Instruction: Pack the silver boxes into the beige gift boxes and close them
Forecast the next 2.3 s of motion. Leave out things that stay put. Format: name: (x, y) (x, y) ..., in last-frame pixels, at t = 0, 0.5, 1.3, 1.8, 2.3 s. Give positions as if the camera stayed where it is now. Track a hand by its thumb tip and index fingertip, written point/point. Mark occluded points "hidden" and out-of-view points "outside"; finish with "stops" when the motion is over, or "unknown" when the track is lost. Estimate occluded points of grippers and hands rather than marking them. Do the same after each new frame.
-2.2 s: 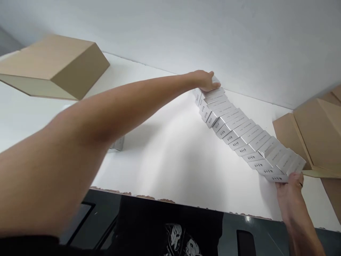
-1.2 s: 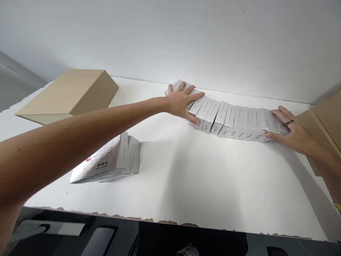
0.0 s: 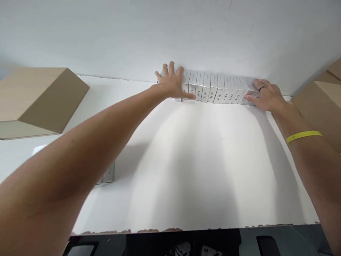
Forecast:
left hand: (202, 99)/(184, 69) (194, 92)/(179, 72) (194, 96)/(179, 71) (200, 87)/(179, 73) (198, 88)/(178, 72)
right hand: (245, 94)/(253, 82) (242, 92)/(250, 83) (237, 96)/(252, 83) (204, 95)/(211, 75) (189, 100)/(192, 75)

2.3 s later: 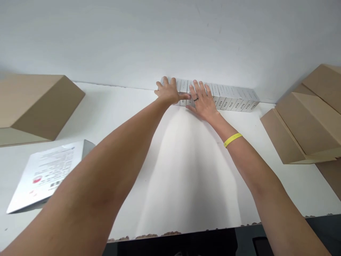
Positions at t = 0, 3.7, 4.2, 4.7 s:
silver box: (47, 174) (184, 161) (188, 194) (188, 194)
silver box: hidden (57, 193) (57, 193) (88, 176)
left hand: (194, 97)/(175, 82) (228, 200)/(228, 181) (154, 174)/(151, 166) (113, 182)/(60, 173)

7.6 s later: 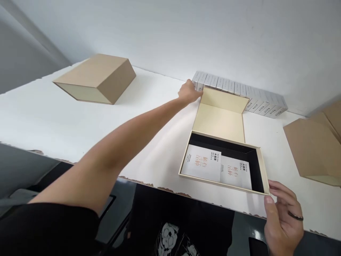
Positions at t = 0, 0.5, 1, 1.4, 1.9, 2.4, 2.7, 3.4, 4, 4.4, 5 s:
silver box: (202, 163) (202, 163) (202, 163) (202, 163) (202, 163) (202, 163) (214, 168) (213, 170) (212, 171) (211, 170) (202, 161)
silver box: (196, 80) (190, 80) (193, 80) (189, 81) (211, 100) (246, 172) (246, 172) (233, 174) (229, 174) (229, 173) (246, 173)
left hand: (202, 94)/(195, 87) (188, 83)/(186, 81) (195, 87)/(188, 83) (188, 85)/(187, 86) (200, 102)/(199, 96) (235, 175)/(225, 162) (201, 193)/(220, 154) (194, 190)/(212, 167) (192, 186)/(213, 170) (199, 188)/(214, 170) (217, 126)/(211, 116)
right hand: (265, 195)/(267, 193) (262, 199)/(265, 196) (259, 197)/(265, 195) (259, 195)/(266, 194) (257, 195)/(261, 193) (254, 195)/(258, 193) (269, 199)/(280, 193) (237, 190)/(236, 184) (226, 188)/(227, 178) (234, 185)/(230, 179) (258, 190)/(246, 157)

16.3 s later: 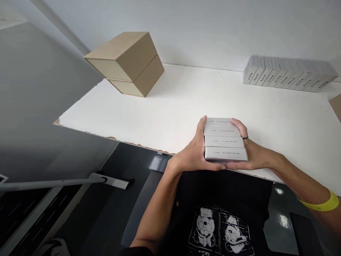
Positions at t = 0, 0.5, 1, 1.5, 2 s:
bunch of four silver boxes: (224, 139) (225, 139) (221, 133) (179, 86) (161, 93)
left hand: (223, 172)/(205, 113) (226, 167)/(204, 110) (222, 158)/(202, 107) (202, 188)/(199, 187) (226, 189)/(222, 184)
right hand: (225, 166)/(226, 118) (225, 166)/(227, 124) (224, 157)/(225, 115) (185, 103)/(169, 79) (161, 121)/(149, 99)

